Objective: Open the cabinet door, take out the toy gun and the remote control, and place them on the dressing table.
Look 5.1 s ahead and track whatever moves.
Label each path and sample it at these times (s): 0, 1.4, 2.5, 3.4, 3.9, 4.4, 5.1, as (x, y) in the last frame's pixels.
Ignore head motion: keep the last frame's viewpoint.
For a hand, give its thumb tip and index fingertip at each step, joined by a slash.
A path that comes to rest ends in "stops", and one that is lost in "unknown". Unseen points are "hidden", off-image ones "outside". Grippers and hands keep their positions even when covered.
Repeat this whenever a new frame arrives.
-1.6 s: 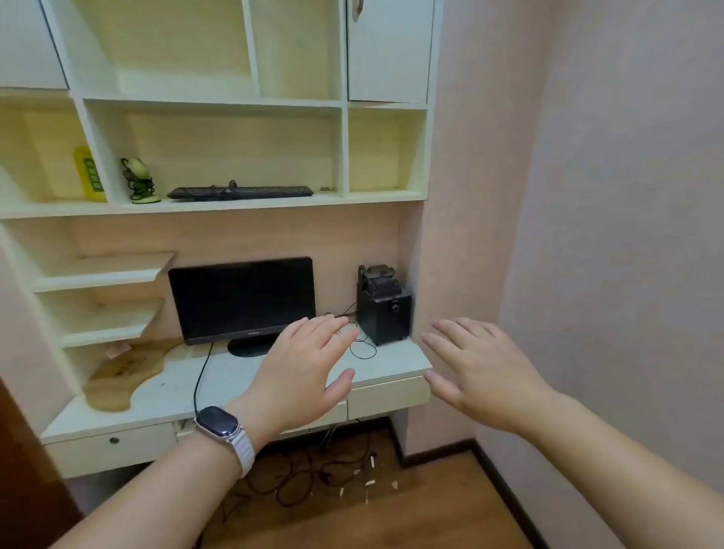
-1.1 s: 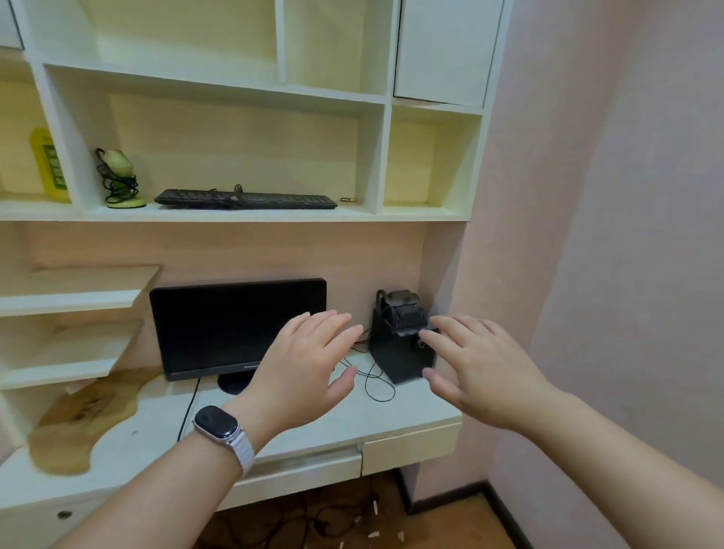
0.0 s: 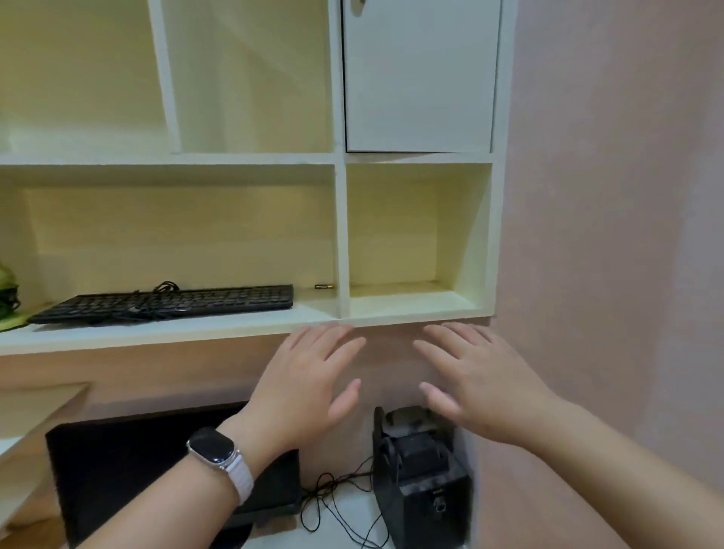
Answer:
white cabinet door with metal handle: (421, 68) (395, 16) outside outside stops
white and purple toy bubble gun: hidden hidden (417, 128) (417, 128) (417, 128) (404, 126) (417, 92)
black remote control: hidden hidden (370, 104) (370, 104) (370, 104) (383, 98) (402, 90)
left hand: (355, 384)/(356, 344) (345, 201)/(345, 174) (365, 207)/(356, 170) (371, 183)/(365, 154) (377, 109)/(375, 88) (363, 108)/(356, 107) (370, 118)/(364, 112)
right hand: (426, 386)/(426, 350) (358, 156)/(353, 126) (534, 96)/(538, 98) (537, 125)/(552, 113) (410, 122)/(416, 94) (402, 146)/(414, 126) (411, 105)/(422, 86)

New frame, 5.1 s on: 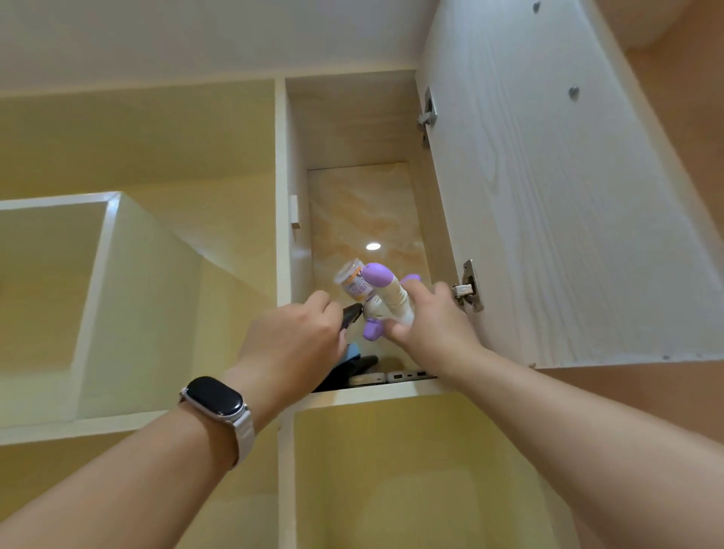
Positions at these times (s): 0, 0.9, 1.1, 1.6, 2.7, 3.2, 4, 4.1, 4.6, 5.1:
white and purple toy bubble gun: (388, 303) (447, 374) (487, 451) hidden hidden hidden hidden hidden hidden hidden
black remote control: (348, 316) (238, 451) (230, 518) outside hidden hidden hidden hidden hidden hidden
left hand: (329, 342)/(316, 339) (252, 439)/(261, 427) (258, 501)/(265, 488) outside unknown
right hand: (383, 318)/(395, 295) (428, 406)/(458, 358) (458, 509)/(497, 455) unknown

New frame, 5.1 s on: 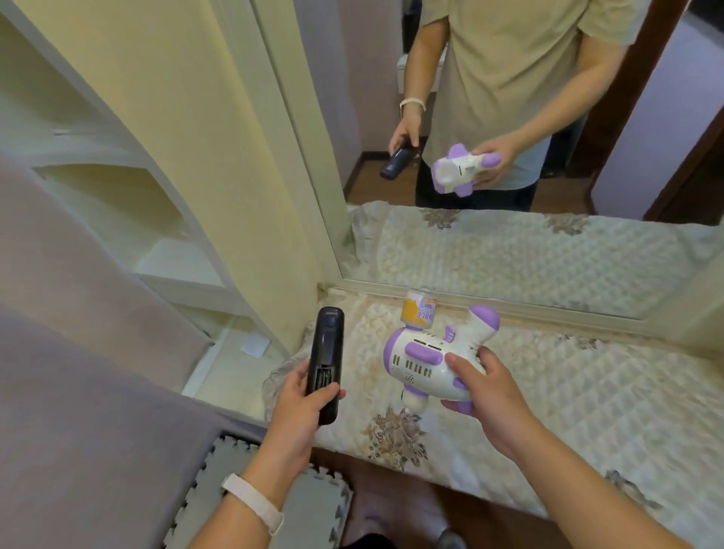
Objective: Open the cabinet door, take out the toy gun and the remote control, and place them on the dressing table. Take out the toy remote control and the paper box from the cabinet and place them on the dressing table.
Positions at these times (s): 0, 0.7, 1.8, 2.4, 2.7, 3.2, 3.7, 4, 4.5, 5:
white and purple toy bubble gun: (430, 360) (416, 353) (396, 342) (380, 317) (380, 317) (380, 317) hidden hidden hidden hidden
black remote control: (326, 364) (350, 337) (345, 320) (339, 322) (339, 322) (339, 322) hidden hidden hidden hidden
left hand: (336, 385)/(322, 358) (341, 338)/(337, 323) (350, 346)/(343, 328) (349, 395)/(329, 374) (285, 500)/(256, 471) outside unknown
right hand: (448, 355)/(451, 345) (401, 315)/(402, 313) (414, 317)/(416, 314) (390, 361)/(383, 343) (331, 444)/(319, 415) outside unknown

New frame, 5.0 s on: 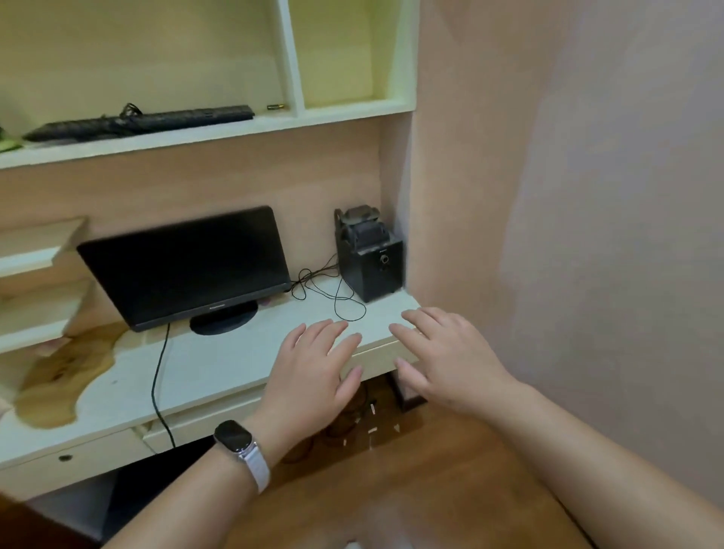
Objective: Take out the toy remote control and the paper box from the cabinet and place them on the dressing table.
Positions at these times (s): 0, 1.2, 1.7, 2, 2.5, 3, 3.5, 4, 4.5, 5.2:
red and white toy remote control: hidden outside outside outside outside outside outside outside outside (363, 149)
light blue paper box: hidden outside outside outside outside outside outside outside outside (413, 177)
left hand: (357, 369)/(354, 341) (318, 100)/(314, 83) outside outside outside outside outside outside outside (364, 171)/(361, 158)
right hand: (401, 359)/(403, 333) (356, 70)/(361, 57) outside outside outside outside outside outside outside (430, 147)/(429, 144)

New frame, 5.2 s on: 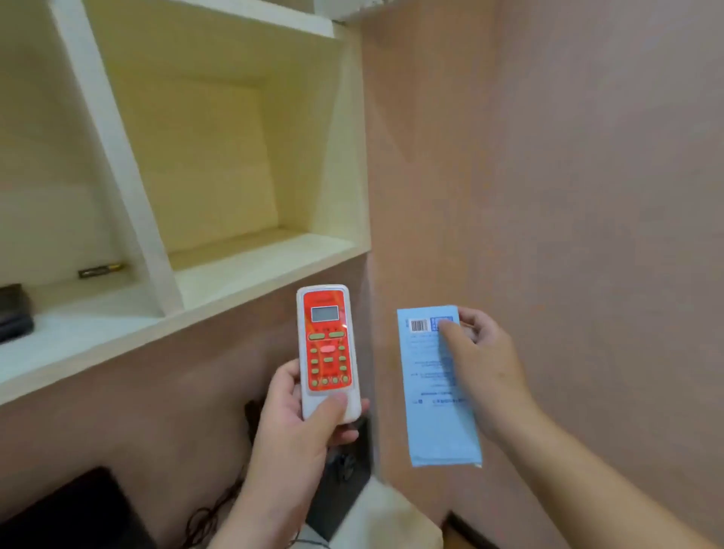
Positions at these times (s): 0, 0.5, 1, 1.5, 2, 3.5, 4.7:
red and white toy remote control: (328, 352) (569, 536) hidden hidden hidden hidden hidden
light blue paper box: (438, 385) outside hidden hidden hidden hidden hidden
left hand: (339, 395)/(329, 370) outside unknown
right hand: (445, 322)/(440, 315) outside unknown

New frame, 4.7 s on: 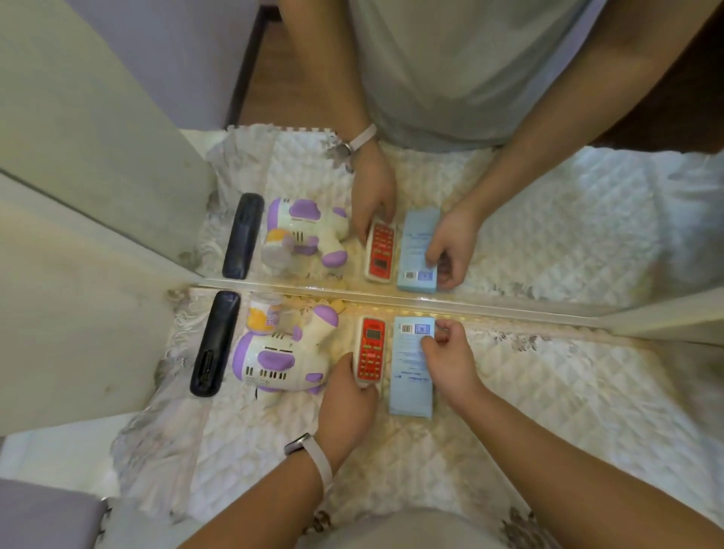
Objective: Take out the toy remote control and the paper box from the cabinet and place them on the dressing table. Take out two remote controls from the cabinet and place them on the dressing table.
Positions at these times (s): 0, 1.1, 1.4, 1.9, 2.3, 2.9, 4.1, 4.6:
red and white toy remote control: (370, 351) (363, 318) (363, 318) hidden hidden hidden hidden hidden
light blue paper box: (412, 366) (409, 330) (409, 330) hidden hidden hidden hidden hidden
left hand: (369, 385)/(374, 367) outside/(279, 537) outside unknown
right hand: (426, 336)/(434, 325) outside/(337, 493) outside unknown

